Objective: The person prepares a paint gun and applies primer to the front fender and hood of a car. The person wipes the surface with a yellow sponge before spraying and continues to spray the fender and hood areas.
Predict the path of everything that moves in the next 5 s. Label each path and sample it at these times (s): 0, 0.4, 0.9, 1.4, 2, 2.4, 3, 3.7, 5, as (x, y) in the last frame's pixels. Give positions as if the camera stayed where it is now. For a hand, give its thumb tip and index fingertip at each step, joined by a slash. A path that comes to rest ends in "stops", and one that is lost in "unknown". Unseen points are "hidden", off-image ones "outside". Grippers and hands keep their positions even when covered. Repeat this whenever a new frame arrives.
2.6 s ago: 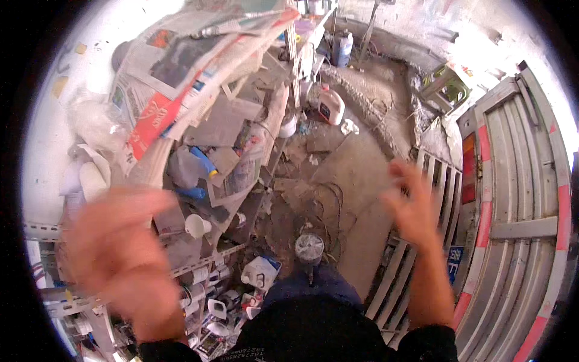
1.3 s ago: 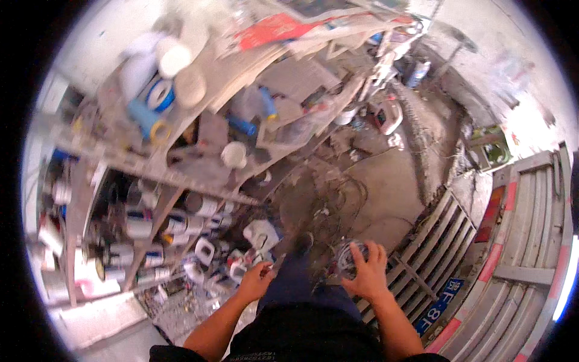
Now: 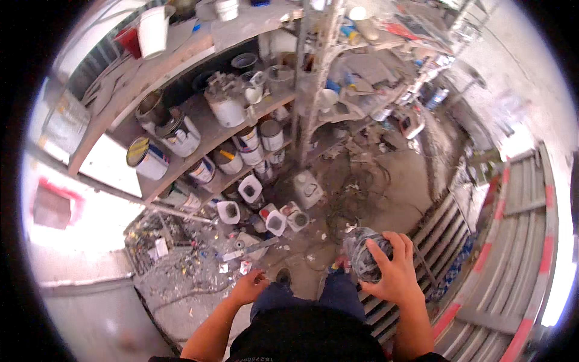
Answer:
paint spray gun with grey cup: (366, 256) (328, 341) outside outside outside hidden outside hidden hidden
left hand: (268, 282)/(264, 272) (305, 315)/(319, 287) (279, 351)/(291, 337) outside unknown
right hand: (365, 280)/(367, 244) (319, 346)/(320, 317) outside outside outside outside outside outside unknown

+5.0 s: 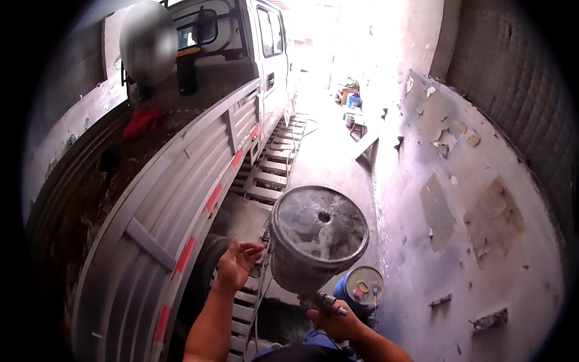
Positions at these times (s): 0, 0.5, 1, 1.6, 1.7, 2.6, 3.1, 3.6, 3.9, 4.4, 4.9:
paint spray gun with grey cup: (315, 253) (336, 168) (343, 125) (334, 106) (332, 103) (331, 86) (324, 80) (328, 78) (324, 77) (314, 72) (310, 70)
left hand: (230, 236)/(251, 241) (263, 141)/(286, 140) (292, 120)/(293, 127) (300, 101)/(307, 107) (300, 99)/(307, 106) (307, 83)/(312, 88) (307, 79)/(308, 85) (298, 66)/(296, 62) (297, 65)/(296, 60) (296, 63)/(295, 59) (295, 70)/(295, 67)
right hand: (308, 313)/(303, 303) (337, 198)/(337, 199) (337, 142)/(336, 143) (335, 115)/(333, 113) (335, 111)/(334, 109) (331, 88)/(330, 87) (330, 82)/(328, 81) (324, 79)/(323, 78) (321, 77)/(321, 76) (318, 74)/(317, 73) (315, 75)/(315, 74)

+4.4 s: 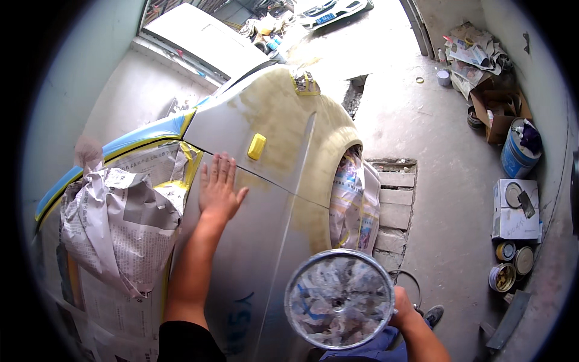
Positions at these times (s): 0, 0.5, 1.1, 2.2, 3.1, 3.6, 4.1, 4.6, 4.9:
paint spray gun with grey cup: (341, 300) (310, 316) (316, 324) (348, 322) (353, 322) (347, 320) (334, 323) (336, 322) (329, 315)
left hand: (250, 193)/(236, 165) (276, 215)/(269, 187) (302, 224)/(300, 198) (317, 300)/(323, 287) (314, 307)/(321, 292) (316, 307)/(322, 290) (303, 248)/(311, 225) (296, 283)/(303, 264) (311, 214)/(305, 189)
right hand: (368, 305)/(365, 290) (356, 307)/(354, 293) (362, 316)/(358, 305) (380, 322)/(380, 314) (386, 321)/(384, 313) (380, 320)/(377, 312) (371, 319)/(369, 309) (372, 321)/(371, 311) (367, 313)/(366, 301)

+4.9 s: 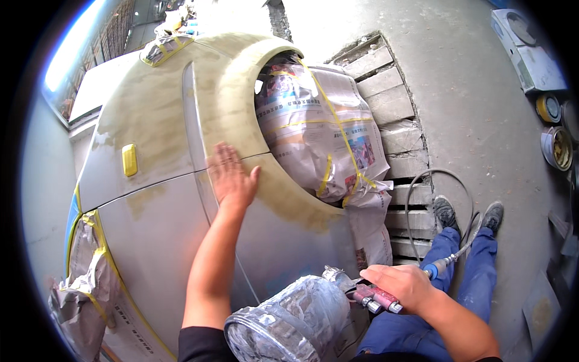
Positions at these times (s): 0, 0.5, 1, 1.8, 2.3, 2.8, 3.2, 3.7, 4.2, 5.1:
paint spray gun with grey cup: (309, 312) (320, 298) (267, 239) (186, 108) (193, 83) (194, 88) (219, 95) (246, 124) (262, 182) (231, 171)
left hand: (259, 168)/(231, 145) (280, 191)/(279, 168) (278, 174)/(255, 147) (230, 106)/(212, 88) (225, 68)/(211, 54) (216, 67)/(200, 54) (255, 77)/(244, 63) (265, 93)/(262, 75) (279, 205)/(286, 181) (205, 118)/(195, 101)
right hand: (376, 289)/(367, 273) (382, 281)/(374, 264) (332, 245)/(321, 210) (272, 68)/(259, 55) (263, 47)/(254, 38) (265, 53)/(255, 45) (290, 63)/(278, 54) (328, 80)/(308, 71) (345, 123)/(320, 116) (298, 103)/(275, 91)

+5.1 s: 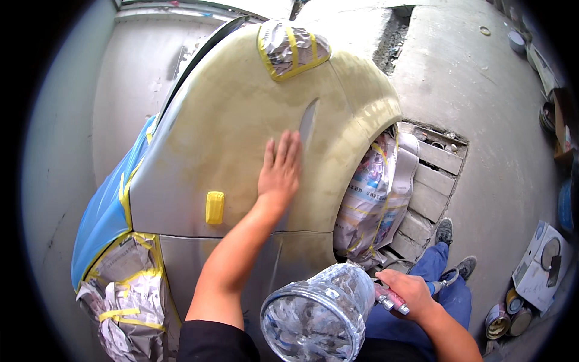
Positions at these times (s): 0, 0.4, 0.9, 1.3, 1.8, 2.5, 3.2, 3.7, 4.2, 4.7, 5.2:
paint spray gun with grey cup: (331, 308) (336, 319) (362, 291) (403, 210) (379, 70) outside outside outside outside outside outside
left hand: (297, 169)/(297, 143) (270, 219)/(262, 192) (244, 244)/(212, 226) (290, 235)/(251, 224) (205, 194)/(166, 197) (185, 176)/(157, 202) (193, 108)/(170, 127) (272, 38)/(255, 36) (274, 38)/(266, 35) (200, 117)/(176, 146) (231, 48)/(234, 81)
right hand: (383, 292)/(380, 274) (379, 307)/(371, 287) (376, 307)/(369, 292) (391, 264)/(385, 253) (384, 187)/(373, 192) (392, 25)/(385, 26) outside outside outside outside outside

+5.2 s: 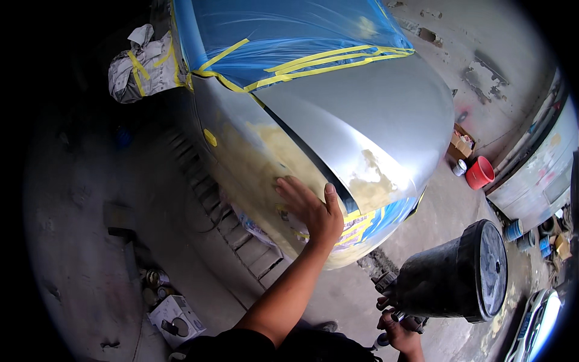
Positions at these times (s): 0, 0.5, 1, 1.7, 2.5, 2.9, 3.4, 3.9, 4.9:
paint spray gun with grey cup: (434, 281) (416, 294) (428, 291) (453, 280) (448, 291) (445, 273) (467, 258) (484, 236) (484, 215)
left hand: (324, 183)/(283, 177) (240, 185)/(246, 177) (296, 176)/(267, 157) (387, 210)/(396, 180) (407, 192)/(415, 169) (344, 98)/(320, 75) (369, 109)/(353, 84) (393, 145)/(381, 116) (436, 163)/(436, 139)
right hand: (381, 319)/(379, 318) (376, 326)/(371, 321) (374, 320)/(373, 318) (403, 312)/(403, 307) (402, 316)/(400, 315) (396, 305)/(395, 301) (421, 282)/(419, 278) (457, 266)/(453, 265) (456, 238)/(454, 239)

